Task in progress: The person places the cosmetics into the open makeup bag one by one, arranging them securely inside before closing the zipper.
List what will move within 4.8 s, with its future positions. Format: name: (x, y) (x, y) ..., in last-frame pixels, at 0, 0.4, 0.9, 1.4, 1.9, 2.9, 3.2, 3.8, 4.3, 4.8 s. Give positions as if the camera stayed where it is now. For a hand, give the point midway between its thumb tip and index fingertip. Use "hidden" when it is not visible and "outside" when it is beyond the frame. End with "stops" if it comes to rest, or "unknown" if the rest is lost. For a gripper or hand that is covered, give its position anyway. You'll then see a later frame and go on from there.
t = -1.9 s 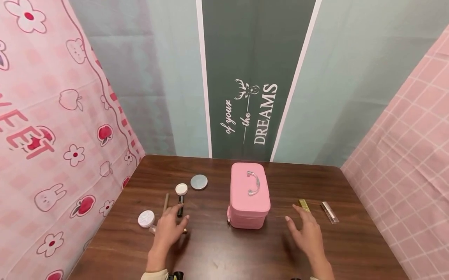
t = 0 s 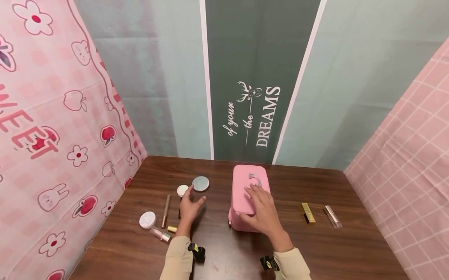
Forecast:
round silver compact: (201, 184) (201, 184) (201, 184) (201, 183) (200, 183) (202, 182) (203, 183) (204, 184) (206, 184) (210, 184)
left hand: (202, 193) (203, 192) (201, 189) (201, 188) (202, 188) (204, 187) (205, 186) (207, 187) (209, 188) (213, 188)
right hand: (246, 204) (245, 208) (246, 209) (245, 209) (246, 207) (250, 203) (252, 203) (258, 207) (266, 204) (279, 201)

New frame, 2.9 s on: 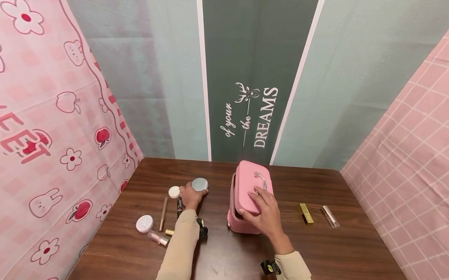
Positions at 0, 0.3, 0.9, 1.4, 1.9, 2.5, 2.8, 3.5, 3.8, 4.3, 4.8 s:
pink makeup case: (250, 198) (251, 197) (251, 198) (252, 198) (255, 199) (257, 199) (258, 200) (262, 200) (264, 200) stops
round silver compact: (200, 184) (201, 185) (202, 186) (204, 186) (208, 186) (214, 184) (218, 185) (229, 183) (232, 184) (240, 187) (246, 185)
left hand: (202, 188) (203, 188) (205, 189) (207, 190) (211, 190) (217, 187) (221, 188) (231, 186) (235, 187) (243, 190) (249, 187)
right hand: (249, 205) (251, 205) (258, 209) (265, 206) (278, 203) (287, 201) (288, 203) (299, 202) (302, 203) (306, 205) (311, 206)

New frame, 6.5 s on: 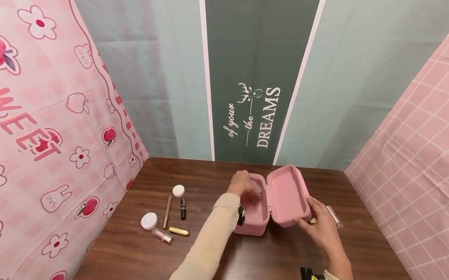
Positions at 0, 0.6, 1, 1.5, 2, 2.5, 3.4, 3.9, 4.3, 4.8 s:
left hand: (259, 189) (259, 193) (260, 191) (260, 196) (261, 197) (257, 200) (243, 202) (232, 204) (219, 208) (209, 210)

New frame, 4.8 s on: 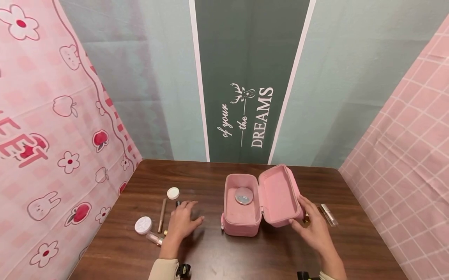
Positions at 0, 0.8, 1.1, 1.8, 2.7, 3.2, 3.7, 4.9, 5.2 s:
round jar with pale lavender lid: (143, 226) (143, 226) (143, 226) (143, 226) (144, 224) (144, 224) (144, 223) (155, 222) (164, 219)
left hand: (203, 212) (191, 215) (185, 215) (168, 218) (143, 222) (144, 226) (146, 225) (159, 224) (167, 222)

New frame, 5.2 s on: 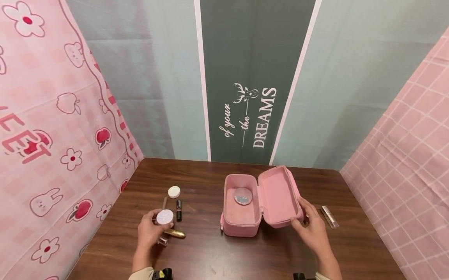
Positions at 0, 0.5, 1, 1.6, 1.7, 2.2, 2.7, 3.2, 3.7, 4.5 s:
round jar with pale lavender lid: (165, 218) (174, 213) (185, 208) (192, 203) (193, 203) (199, 201) (206, 198) (216, 199) (225, 196) (236, 196)
left hand: (168, 220) (178, 216) (189, 210) (196, 206) (197, 206) (203, 205) (210, 202) (220, 202) (228, 199) (239, 200)

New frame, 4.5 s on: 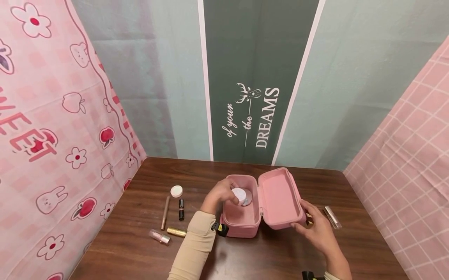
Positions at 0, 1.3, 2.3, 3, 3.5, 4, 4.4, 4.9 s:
round jar with pale lavender lid: (239, 196) (247, 201) (248, 210) stops
left hand: (241, 200) (249, 207) (253, 211) (255, 209) (250, 210) (248, 210) (241, 207) (231, 202)

